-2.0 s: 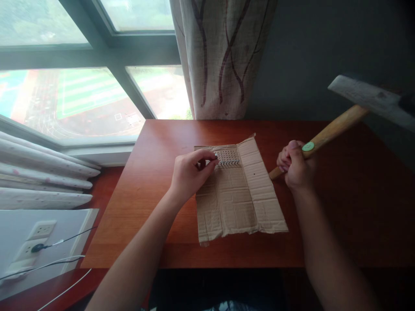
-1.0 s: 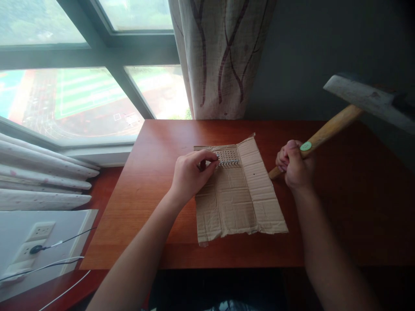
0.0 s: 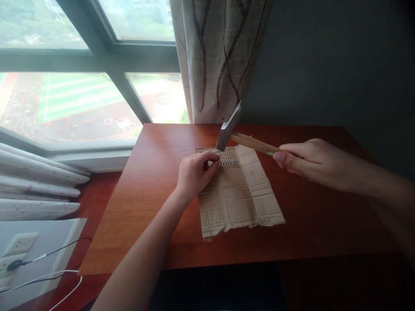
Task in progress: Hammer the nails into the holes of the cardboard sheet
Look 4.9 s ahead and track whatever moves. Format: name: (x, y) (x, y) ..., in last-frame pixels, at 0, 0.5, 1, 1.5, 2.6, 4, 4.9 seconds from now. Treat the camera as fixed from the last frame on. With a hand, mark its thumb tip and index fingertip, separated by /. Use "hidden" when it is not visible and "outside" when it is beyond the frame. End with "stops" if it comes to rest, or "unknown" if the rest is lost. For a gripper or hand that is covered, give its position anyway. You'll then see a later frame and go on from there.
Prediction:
wooden-handled hammer: (256, 145) (255, 148) (252, 153) (276, 135) (258, 158) (250, 160) (251, 159)
left hand: (216, 162)/(218, 161) (216, 163)/(218, 161) (216, 163)/(218, 162) (216, 163)/(217, 159) (218, 180)/(225, 173) stops
right hand: (273, 159)/(294, 173) (271, 163)/(294, 176) (270, 166)/(293, 179) (289, 153)/(297, 171) (269, 171)/(293, 183) (263, 170)/(285, 183) (264, 172)/(287, 185)

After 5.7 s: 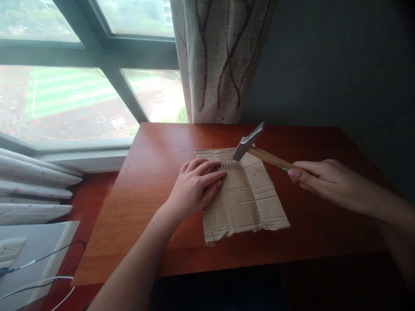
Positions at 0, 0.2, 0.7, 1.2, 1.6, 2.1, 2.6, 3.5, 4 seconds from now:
wooden-handled hammer: (272, 159) (278, 152) (282, 160) (272, 165) (268, 168) (269, 169) (267, 171) (268, 181) (268, 181)
left hand: (219, 182)/(227, 175) (219, 182)/(227, 174) (217, 182)/(227, 174) (217, 182)/(227, 174) (217, 181)/(227, 174) (217, 182)/(227, 173) (216, 182)/(225, 173) (208, 176)/(188, 151) (217, 178)/(215, 170)
right hand: (286, 175)/(308, 188) (289, 170)/(299, 182) (279, 170)/(281, 165) (274, 173)/(275, 165) (270, 175)/(270, 167) (269, 175)/(268, 167) (269, 177)/(267, 168) (254, 172)/(248, 161) (254, 172)/(246, 165)

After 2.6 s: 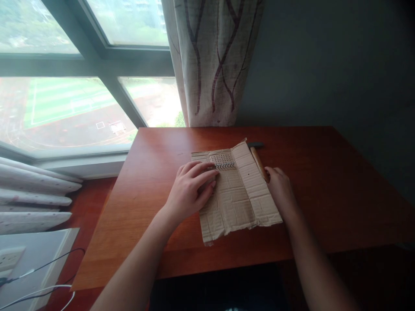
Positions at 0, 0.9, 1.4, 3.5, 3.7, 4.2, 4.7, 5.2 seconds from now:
wooden-handled hammer: (263, 171) (265, 181) stops
perforated cardboard sheet: (233, 190) (235, 189) (233, 192) (296, 154) stops
left hand: (212, 183)/(220, 174) (204, 177)/(185, 154) (212, 180)/(211, 172) (279, 154)/(270, 146) (276, 153)/(267, 146) (224, 159)/(222, 167) (222, 162)/(220, 171) (222, 162)/(220, 170)
right hand: (265, 177)/(263, 169) (248, 173)/(243, 162) (248, 172)/(240, 166) unknown

